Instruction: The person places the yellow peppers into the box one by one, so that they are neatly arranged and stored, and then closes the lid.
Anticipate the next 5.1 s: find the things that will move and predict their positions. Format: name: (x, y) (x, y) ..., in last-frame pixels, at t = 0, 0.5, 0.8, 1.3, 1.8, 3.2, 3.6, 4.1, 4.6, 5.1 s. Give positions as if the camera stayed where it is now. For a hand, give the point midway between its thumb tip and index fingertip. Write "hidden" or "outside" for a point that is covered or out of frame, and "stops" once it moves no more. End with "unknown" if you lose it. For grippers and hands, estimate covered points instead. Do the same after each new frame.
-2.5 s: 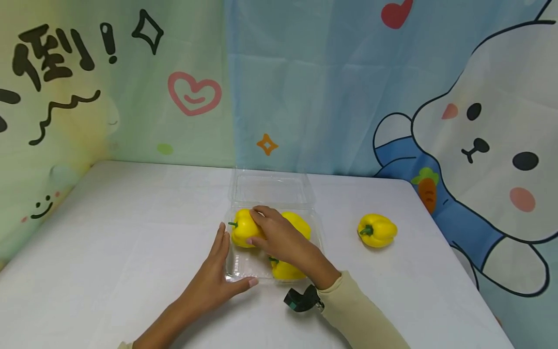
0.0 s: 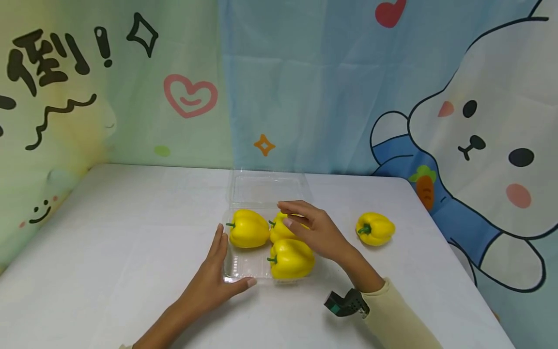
yellow bell pepper: (375, 229) (375, 229) (375, 229) (375, 229) (375, 229) (375, 229) (373, 232) (371, 231) (360, 223) (345, 227)
right hand: (288, 211) (315, 217) (321, 222) (345, 215) (365, 210) (377, 221) (374, 222) (373, 220) (366, 212) (351, 217)

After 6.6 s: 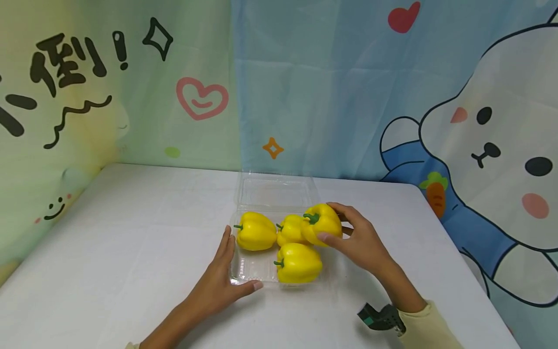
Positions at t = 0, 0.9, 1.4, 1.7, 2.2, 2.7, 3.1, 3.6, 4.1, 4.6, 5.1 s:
yellow bell pepper: (322, 225) (294, 232) (279, 236) (265, 241) (256, 249) (257, 257) (259, 258) (257, 260) stops
right hand: (327, 217) (301, 225) (287, 229) (274, 236) (262, 242) (259, 250) (258, 252) (262, 247) (264, 251) (267, 252) (268, 241)

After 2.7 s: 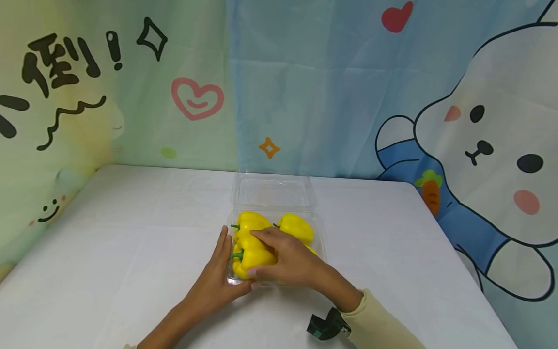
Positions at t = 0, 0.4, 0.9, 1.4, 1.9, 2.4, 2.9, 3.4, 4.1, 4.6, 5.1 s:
right hand: (256, 249) (255, 251) (259, 247) (260, 251) (264, 251) (265, 240) (289, 214) (316, 196) (322, 202) stops

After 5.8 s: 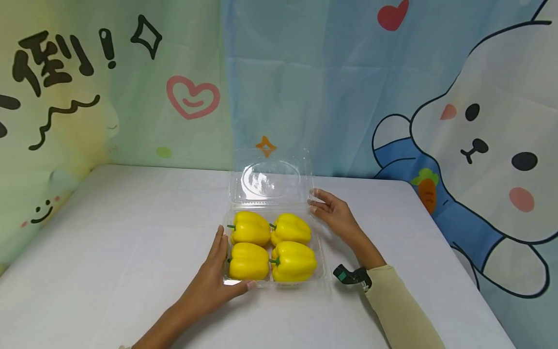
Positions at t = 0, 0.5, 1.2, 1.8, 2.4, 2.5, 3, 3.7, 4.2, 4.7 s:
right hand: (318, 197) (320, 194) (328, 183) (333, 179) (334, 177) (335, 177) (340, 177) (336, 189) (337, 206) (335, 227)

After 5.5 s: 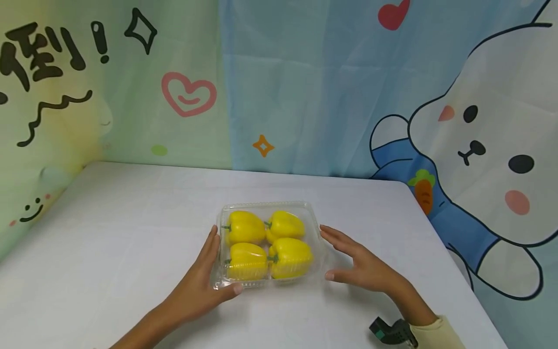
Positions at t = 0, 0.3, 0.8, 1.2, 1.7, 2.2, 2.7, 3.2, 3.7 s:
left hand: (238, 254) (240, 255) (234, 254) (226, 268) (227, 274) (227, 276) stops

